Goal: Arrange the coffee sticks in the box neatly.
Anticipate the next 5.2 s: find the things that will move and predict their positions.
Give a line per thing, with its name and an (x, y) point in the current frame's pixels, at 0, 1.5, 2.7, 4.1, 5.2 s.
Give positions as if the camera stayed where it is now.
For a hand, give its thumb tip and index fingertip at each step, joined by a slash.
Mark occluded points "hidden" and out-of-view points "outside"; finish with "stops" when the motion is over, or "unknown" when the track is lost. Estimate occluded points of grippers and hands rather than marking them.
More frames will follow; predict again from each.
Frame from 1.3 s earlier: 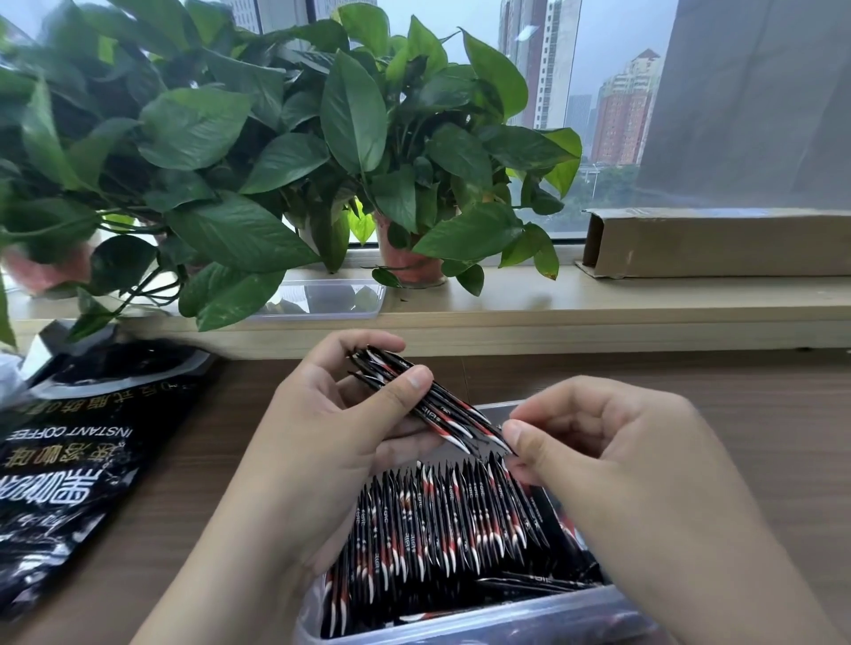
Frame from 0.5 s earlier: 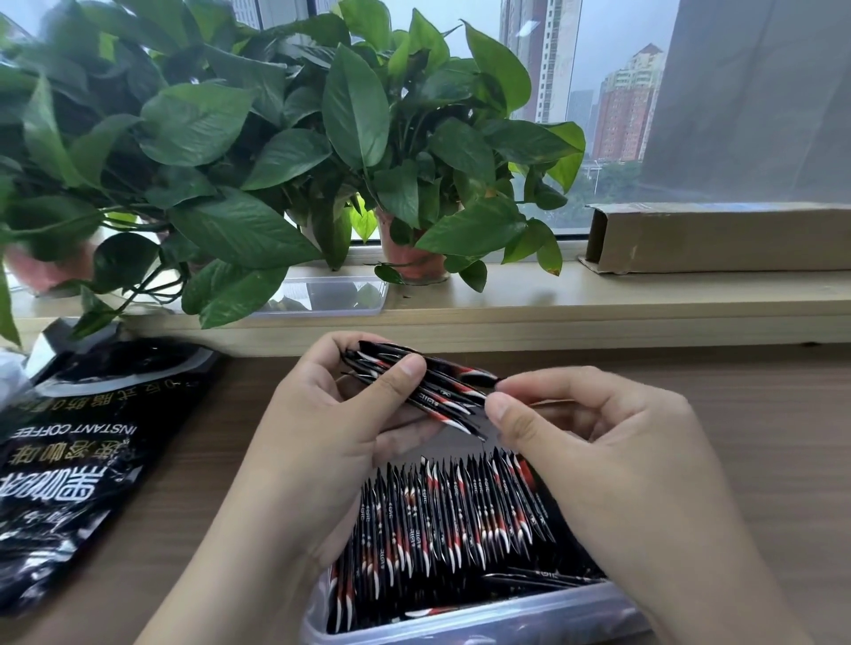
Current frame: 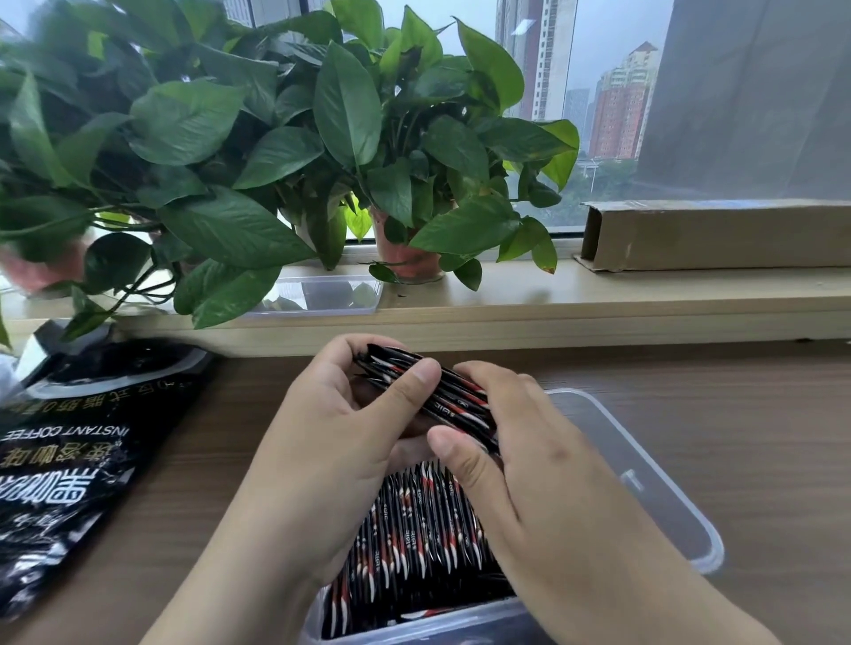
bunch of black coffee sticks: (432, 392) (445, 424) (579, 371) (573, 379) (573, 380)
left hand: (437, 370)/(424, 359) (462, 380)/(464, 412) (525, 452)/(541, 456) (513, 486)/(519, 491) (555, 515)/(550, 527)
right hand: (448, 423)/(441, 348) (449, 449)/(439, 404) (574, 388)/(581, 394) (568, 392)/(580, 404) (571, 393)/(578, 403)

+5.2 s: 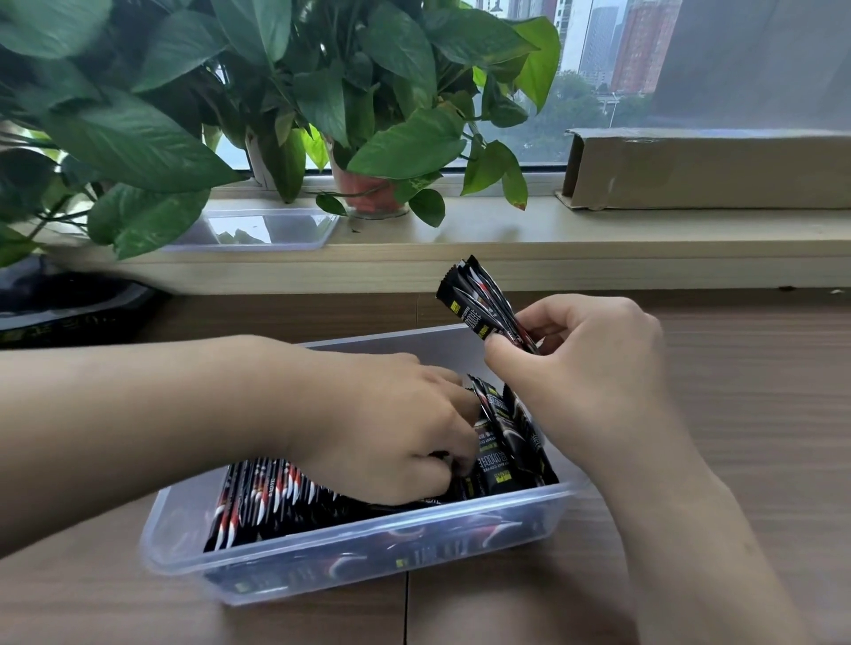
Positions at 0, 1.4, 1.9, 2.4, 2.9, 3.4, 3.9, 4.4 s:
bunch of black coffee sticks: (497, 321) (496, 322) (495, 320) (496, 319) (493, 326) (493, 325) (493, 327) (478, 364)
left hand: (458, 461)/(466, 471) (415, 457)/(459, 472) (450, 414)/(475, 441) (439, 413)/(452, 431) (427, 453)/(455, 468) (440, 451)/(449, 461) (419, 469)/(469, 487) (438, 481)/(474, 485)
right hand: (493, 334)/(501, 345) (491, 334)/(502, 346) (491, 334)/(498, 341) (494, 332)/(500, 347) (490, 341)/(499, 351) (491, 343)/(497, 349) (488, 338)/(499, 344) (467, 396)/(521, 411)

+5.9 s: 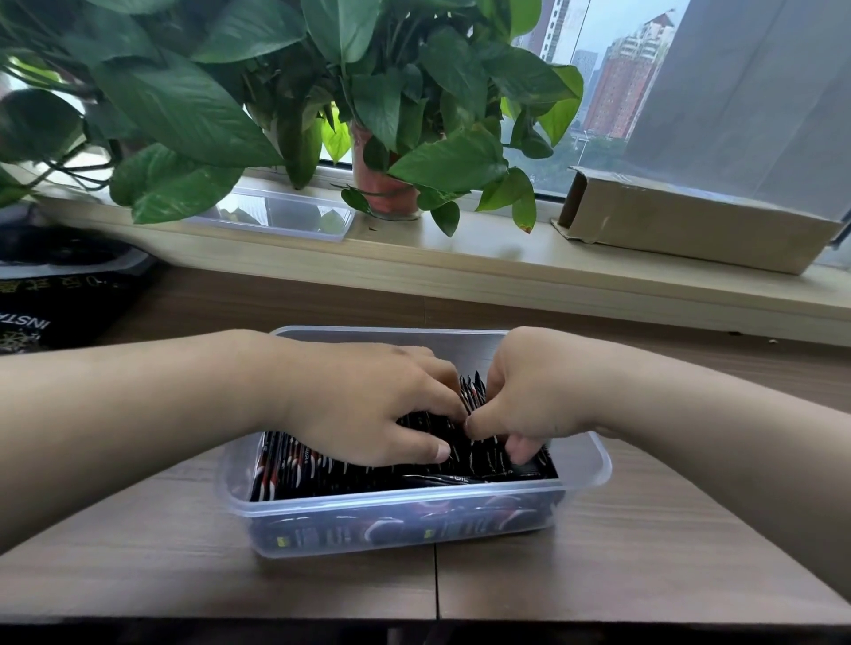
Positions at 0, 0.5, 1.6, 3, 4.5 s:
left hand: (457, 444)/(471, 427) (449, 434)/(471, 422) (415, 431)/(451, 442) (430, 413)/(468, 400) (462, 407)/(524, 393)
right hand: (467, 425)/(491, 433) (483, 448)/(494, 444) (481, 420)/(484, 415) (489, 392)/(482, 407) (525, 358)/(546, 367)

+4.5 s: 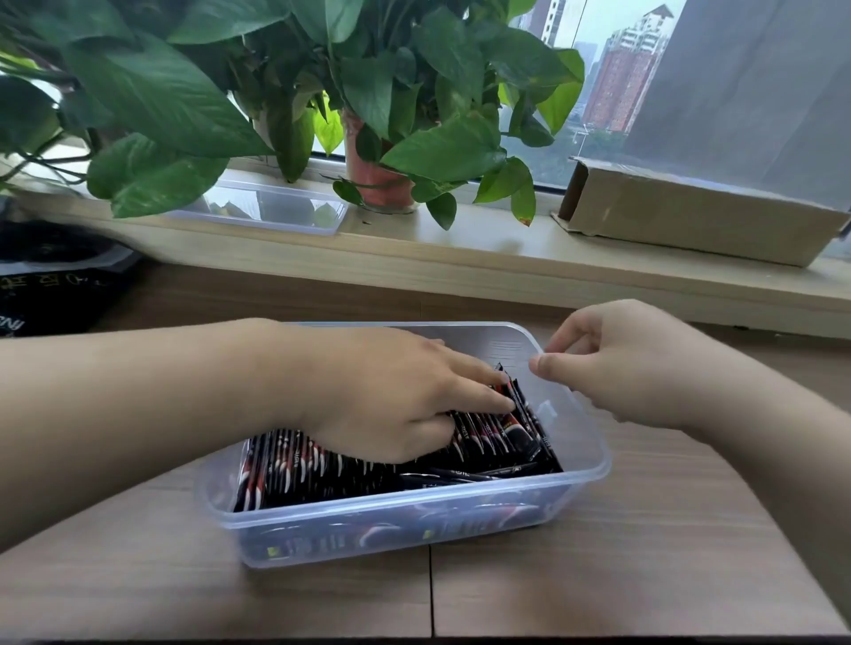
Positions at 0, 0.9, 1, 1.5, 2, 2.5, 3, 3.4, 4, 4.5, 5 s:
clear plastic box of coffee sticks: (406, 468) (411, 461) (409, 463) (410, 455) (408, 456) (408, 456) (408, 456) (406, 450) (403, 450) (405, 448) (410, 448)
left hand: (457, 409)/(523, 393) (474, 428)/(496, 428) (471, 427)/(497, 420) (481, 408)/(506, 405) (483, 429)/(509, 420) (490, 427)/(476, 431) (480, 427)/(488, 431) (481, 412)/(472, 429) (494, 415)/(452, 433) (502, 383)/(512, 389) (498, 377)/(509, 371)
right hand: (524, 356)/(547, 365) (530, 347)/(531, 372) (529, 348)/(529, 373) (528, 349)/(529, 372) (527, 348)/(527, 372) (528, 349)/(530, 375) (526, 346)/(527, 372) (527, 344)/(529, 374) (523, 351)/(530, 368) stops

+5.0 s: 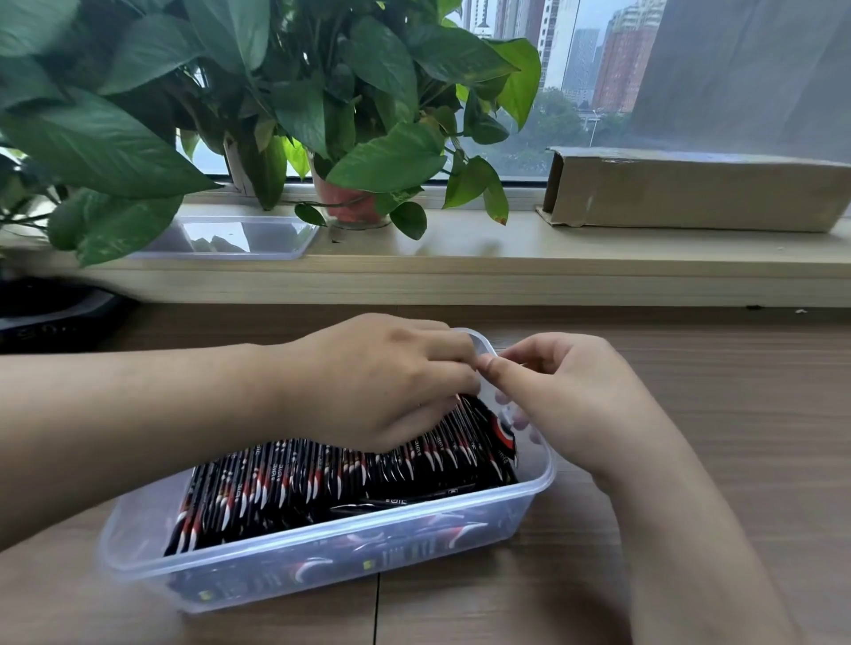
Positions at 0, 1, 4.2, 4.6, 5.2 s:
small bunch of black coffee sticks: hidden hidden hidden (349, 498) (324, 466)
black and red coffee stick: hidden hidden hidden (375, 506) (445, 482)
left hand: (450, 393)/(467, 384) (516, 472)/(439, 424) unknown

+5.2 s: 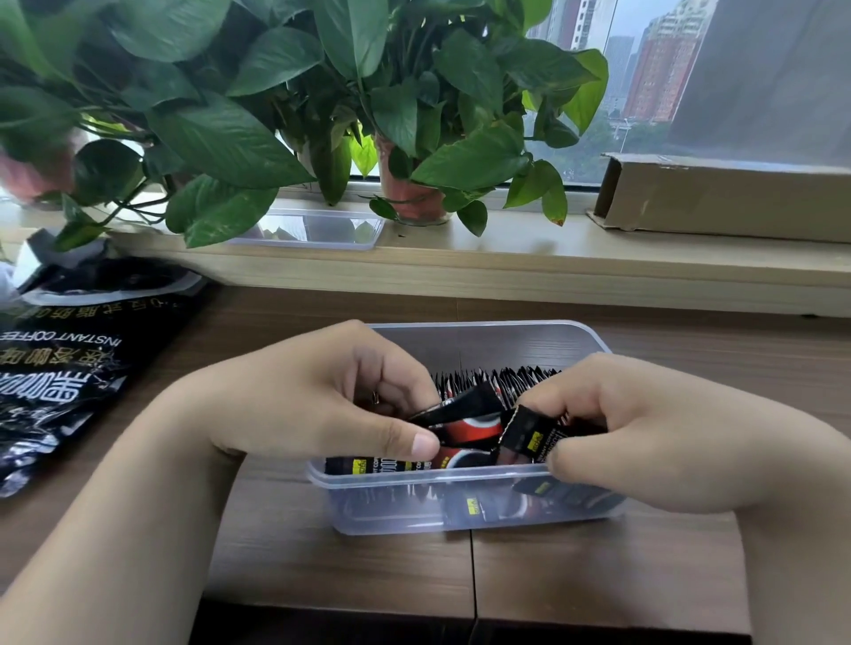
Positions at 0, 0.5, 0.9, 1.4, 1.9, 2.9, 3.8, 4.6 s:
small bunch of black coffee sticks: (445, 419) (437, 324) (439, 289) (441, 295) (464, 317) (448, 298) (453, 304) (439, 308)
black and red coffee stick: (552, 439) (571, 372) (541, 328) (555, 301) (534, 304) (486, 284) (504, 300) (494, 307)
black and red coffee stick: hidden (541, 385) (483, 334) (455, 299) hidden hidden hidden hidden
left hand: (435, 446)/(438, 450) (431, 319)/(441, 346) (428, 284)/(445, 301) (450, 305)/(438, 355) (499, 335)/(469, 384) (477, 311)/(504, 331) (483, 307)/(472, 341) (476, 319)/(488, 346)
right hand: (555, 457)/(519, 476) (533, 344)/(508, 336) (544, 291)/(535, 276) (564, 260)/(574, 247) (540, 260)/(557, 249) (473, 305)/(523, 235) (483, 297)/(503, 258) (509, 321)/(504, 264)

